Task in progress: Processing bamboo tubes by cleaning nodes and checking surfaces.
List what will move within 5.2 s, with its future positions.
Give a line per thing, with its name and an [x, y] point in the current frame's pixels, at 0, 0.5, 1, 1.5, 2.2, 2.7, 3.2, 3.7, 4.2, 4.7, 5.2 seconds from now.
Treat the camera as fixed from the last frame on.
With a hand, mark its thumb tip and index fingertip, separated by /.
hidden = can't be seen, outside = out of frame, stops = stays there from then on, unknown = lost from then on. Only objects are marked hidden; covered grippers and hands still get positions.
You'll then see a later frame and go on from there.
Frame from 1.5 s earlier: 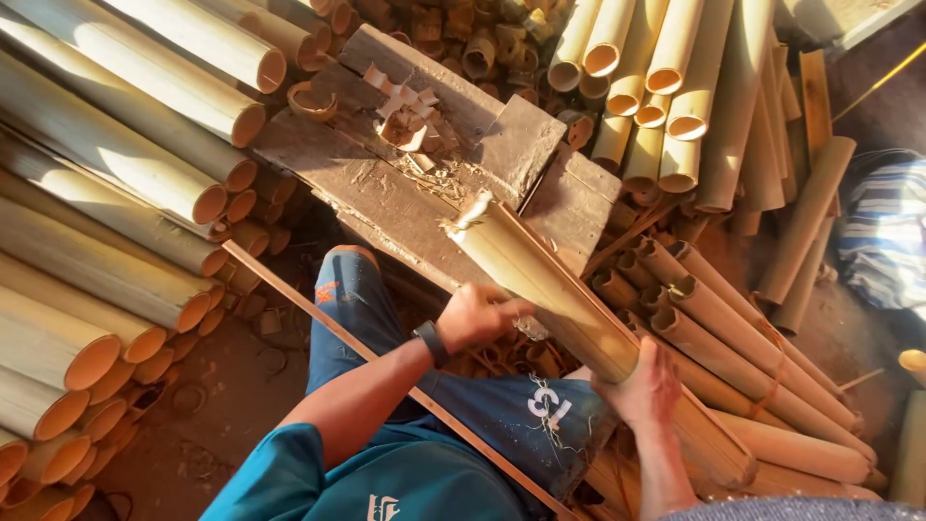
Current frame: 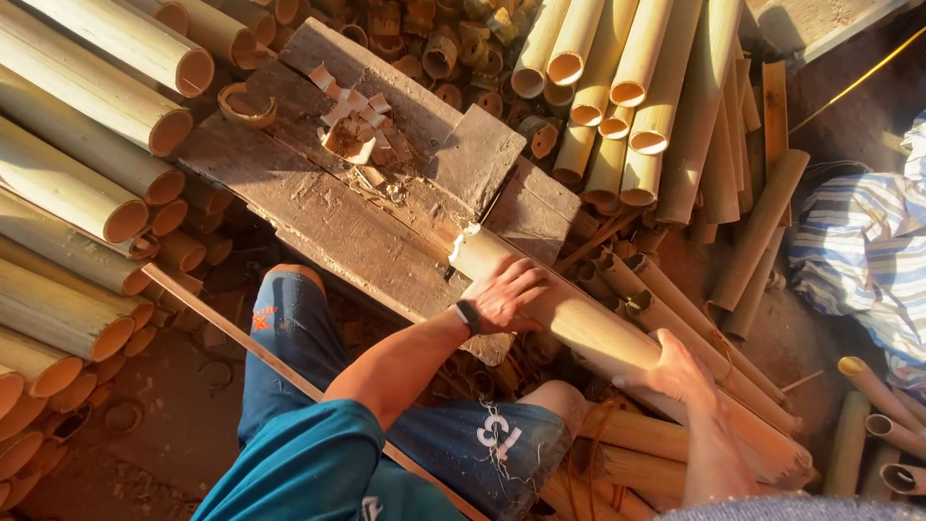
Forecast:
long bamboo tube: [628, 356] [630, 350] [630, 349] [642, 342] [639, 348] [630, 347] [634, 349] [630, 362] [557, 407] [590, 410] [621, 361]
left hand: [538, 336]/[549, 286] [531, 302]/[537, 279] [541, 287]/[558, 259] [540, 267]/[554, 246] [541, 295]/[553, 255] [537, 295]/[555, 260] [546, 318]/[557, 260] [520, 345]/[528, 274] [478, 323]/[474, 314] [498, 358]/[495, 333] [523, 323]/[543, 283]
right hand: [618, 386]/[662, 332] [619, 379]/[662, 326] [617, 373]/[664, 326] [618, 359]/[669, 321] [636, 348]/[670, 315] [628, 356]/[663, 319] [621, 362]/[657, 318] [617, 382]/[653, 337] [577, 471]/[607, 421] [585, 450]/[634, 409] [606, 382]/[641, 341]

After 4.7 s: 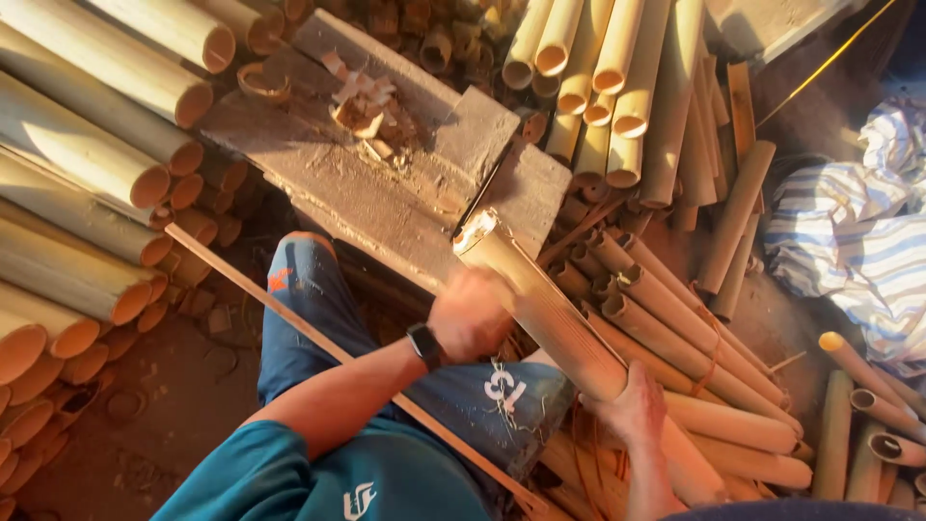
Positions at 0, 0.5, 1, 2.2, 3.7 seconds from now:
long bamboo tube: [586, 359] [614, 310] [617, 308] [628, 293] [624, 287]
left hand: [503, 298]/[499, 277] [523, 279]/[542, 239] [529, 265]/[545, 235] [535, 267]/[554, 202] [531, 274]/[540, 214]
right hand: [582, 395]/[626, 356] [601, 331]/[632, 293] [618, 341]/[645, 288] [616, 320]/[655, 268] [619, 310]/[646, 263]

